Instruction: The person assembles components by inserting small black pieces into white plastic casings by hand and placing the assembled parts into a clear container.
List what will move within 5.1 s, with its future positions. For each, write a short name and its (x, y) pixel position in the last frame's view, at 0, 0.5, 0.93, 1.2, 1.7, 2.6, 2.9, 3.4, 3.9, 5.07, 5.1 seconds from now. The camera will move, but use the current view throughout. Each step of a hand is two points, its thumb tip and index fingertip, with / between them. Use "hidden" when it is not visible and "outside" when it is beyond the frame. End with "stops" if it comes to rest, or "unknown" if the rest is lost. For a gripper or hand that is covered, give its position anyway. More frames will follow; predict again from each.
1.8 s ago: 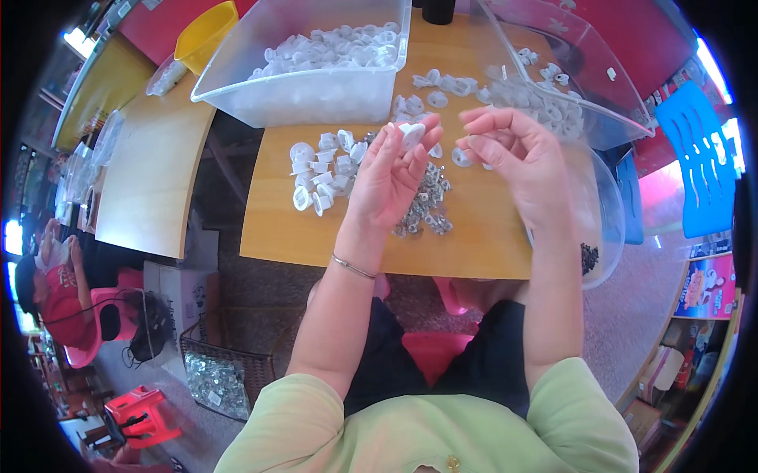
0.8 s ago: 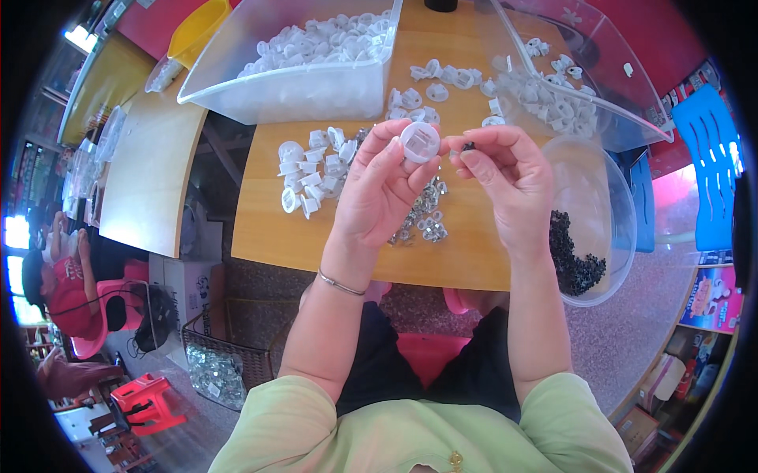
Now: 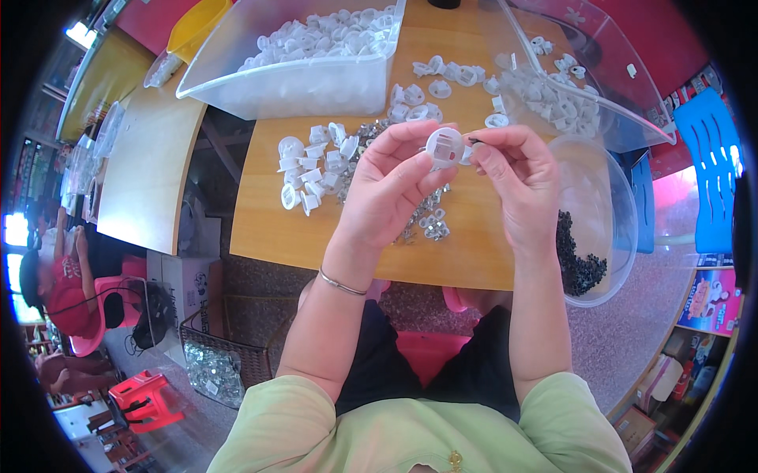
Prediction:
small black insert: (474, 142) (463, 147) (463, 146) (462, 147) (457, 143) (451, 152) (452, 154) (452, 149) (434, 148) (448, 148) (445, 148)
left hand: (428, 150)/(435, 120) (441, 159)/(446, 137) (444, 160)/(446, 141) (451, 165)/(454, 145) (443, 153)/(446, 140) (443, 157)/(443, 149) (446, 160)/(442, 153) (443, 156)/(444, 146) (434, 151)/(429, 143) (447, 155)/(441, 144) (445, 155)/(439, 144)
right hand: (483, 149)/(485, 134) (472, 153)/(479, 141) (472, 150)/(477, 144) (474, 150)/(478, 144) (468, 147)/(474, 130) (460, 159)/(466, 140) (459, 160)/(467, 143) (463, 154)/(468, 138) (457, 156)/(450, 130) (460, 161)/(462, 123) (459, 160)/(463, 123)

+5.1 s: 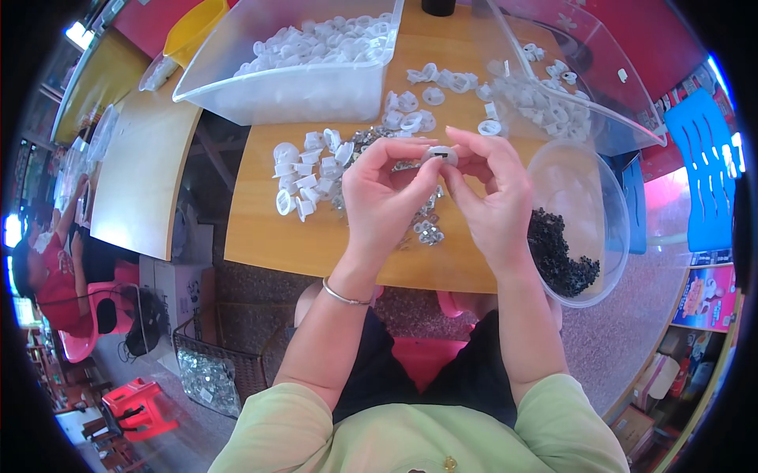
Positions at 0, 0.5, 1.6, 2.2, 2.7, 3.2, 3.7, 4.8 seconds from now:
white plastic casing: hidden hidden (463, 157) (456, 148) (426, 140) (426, 140) (439, 148) (445, 163)
small black insert: hidden hidden hidden hidden (464, 142) (469, 142) hidden (461, 159)
left hand: (439, 160)/(433, 149) (432, 158)/(425, 145) (464, 180)/(478, 155) (448, 145)/(454, 130) (403, 128)/(424, 115) (407, 139)/(419, 115) (433, 161)/(434, 123) (424, 156)/(436, 138)
right hand: (453, 166)/(456, 128) (446, 170)/(453, 132) (557, 206)/(555, 194) (565, 194)/(564, 184) (470, 146)/(462, 124) (476, 148)/(469, 127) (489, 142)/(483, 128) (474, 160)/(475, 145)

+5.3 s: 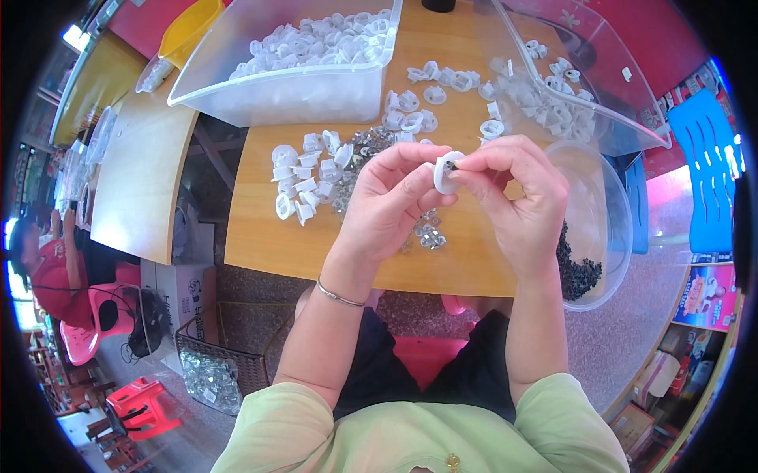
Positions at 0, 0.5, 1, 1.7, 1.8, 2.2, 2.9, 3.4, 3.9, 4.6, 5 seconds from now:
white plastic casing: (448, 173) (451, 181) (447, 164) (447, 163) (447, 162) (448, 159) (437, 158) (429, 156) (441, 163) (435, 167) (434, 168)
small black insert: (451, 166) (455, 173) (447, 161) (442, 160) (443, 162) (444, 164) (439, 162) (438, 158) (437, 154) (432, 159) (432, 160)
left hand: (430, 164)/(445, 148) (439, 175)/(454, 157) (433, 162)/(438, 147) (432, 168)/(433, 152) (433, 171)/(435, 155) (435, 172)/(436, 157) (439, 171)/(430, 152) (428, 167)/(421, 148) (426, 155)/(430, 140) (422, 155)/(426, 146) (421, 154)/(425, 147)
right hand: (465, 169)/(472, 158) (471, 174)/(481, 168) (456, 165)/(462, 145) (453, 167)/(459, 149) (454, 169)/(460, 150) (453, 171)/(462, 154) (458, 164)/(459, 146) (450, 171)/(449, 159) (461, 157)/(463, 144) (454, 162)/(455, 154) (453, 164)/(453, 153)

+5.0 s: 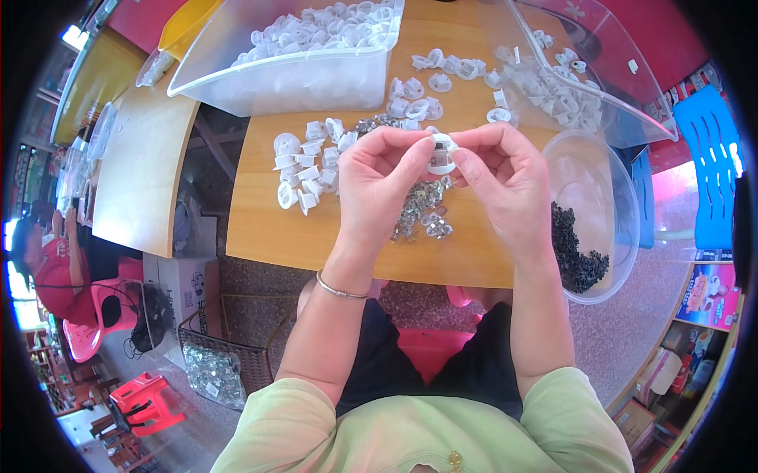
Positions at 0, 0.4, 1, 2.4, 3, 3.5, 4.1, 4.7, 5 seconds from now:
white plastic casing: (442, 154) (444, 153) (440, 165) (435, 161) (594, 41) hidden hidden hidden hidden
small black insert: (439, 145) (441, 145) (438, 156) (432, 154) (593, 35) hidden hidden hidden hidden
white plastic casing: hidden hidden hidden hidden (501, 155) (501, 155) (499, 137) (485, 153) (449, 145)
left hand: (428, 140)/(432, 133) (428, 141)/(433, 130) (431, 155)/(428, 149) (429, 150)/(423, 147) (413, 127)/(419, 137) (441, 142)/(433, 136) (488, 174)/(506, 155) (477, 147)/(482, 143) (423, 124)/(443, 129)
right hand: (461, 150)/(460, 139) (463, 151)/(466, 140) (462, 156)/(458, 147) (455, 156)/(452, 146) (622, 56)/(633, 39) unknown

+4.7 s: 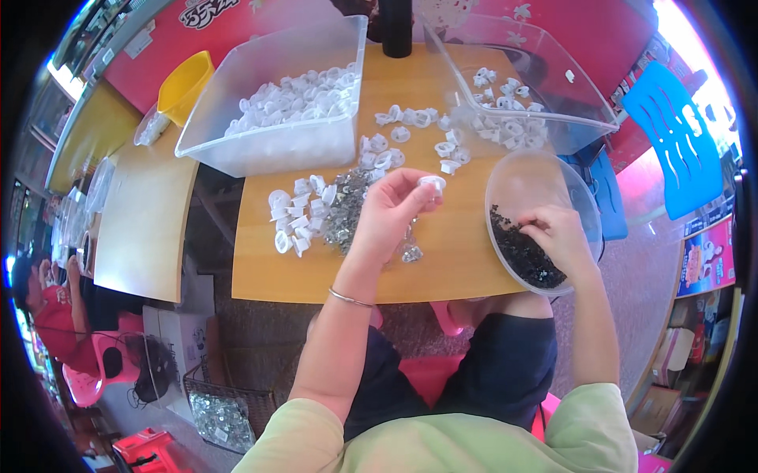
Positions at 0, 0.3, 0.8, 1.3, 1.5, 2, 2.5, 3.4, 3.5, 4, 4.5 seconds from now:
white plastic casing: (432, 186) (402, 184) (379, 182) (383, 178) (381, 176) (383, 186) (387, 180) (394, 177) stops
small black insert: hidden hidden (418, 160) (408, 174) (409, 175) (416, 169) (420, 162) stops
left hand: (431, 183)/(435, 179) (385, 172)/(401, 174) (365, 174)/(381, 160) (371, 175)/(386, 156) (364, 172)/(389, 157) (368, 176)/(393, 163) (367, 175)/(388, 159) (381, 185)/(381, 174) (381, 184)/(382, 169) (376, 184)/(381, 168) (385, 186)/(388, 165)
right hand: (532, 227)/(529, 219) (533, 195)/(523, 186) (426, 160)/(420, 151) (412, 175)/(408, 162) (413, 177)/(411, 162) (420, 176)/(415, 163) (429, 166)/(420, 150) stops

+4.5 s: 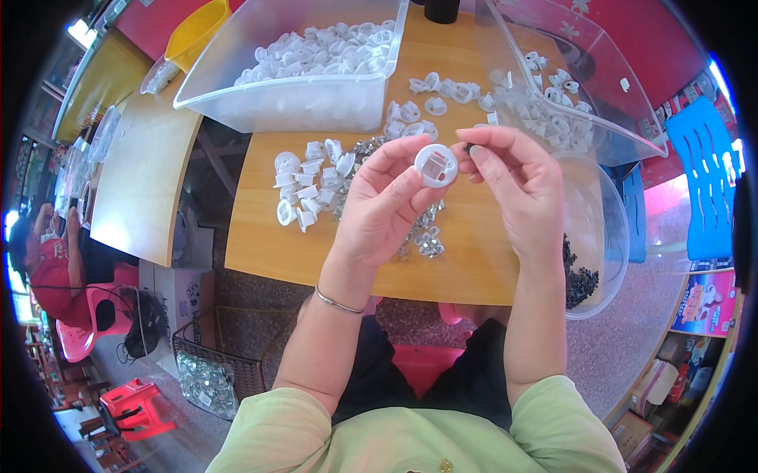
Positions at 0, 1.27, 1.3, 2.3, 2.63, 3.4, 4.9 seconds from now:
small black insert: (470, 148) (452, 160) (454, 160) (462, 155) (476, 152) (455, 162) (443, 154)
left hand: (418, 167)/(424, 142) (443, 180)/(432, 159) (444, 181)/(432, 159) (443, 182)/(429, 157) (440, 178)/(425, 153) (443, 182)/(431, 157) (426, 167)/(428, 154)
right hand: (482, 151)/(474, 135) (462, 162)/(476, 132) (462, 162)/(476, 132) (470, 161)/(479, 134) (482, 159)/(488, 130) (465, 162)/(476, 127) (467, 153)/(471, 142)

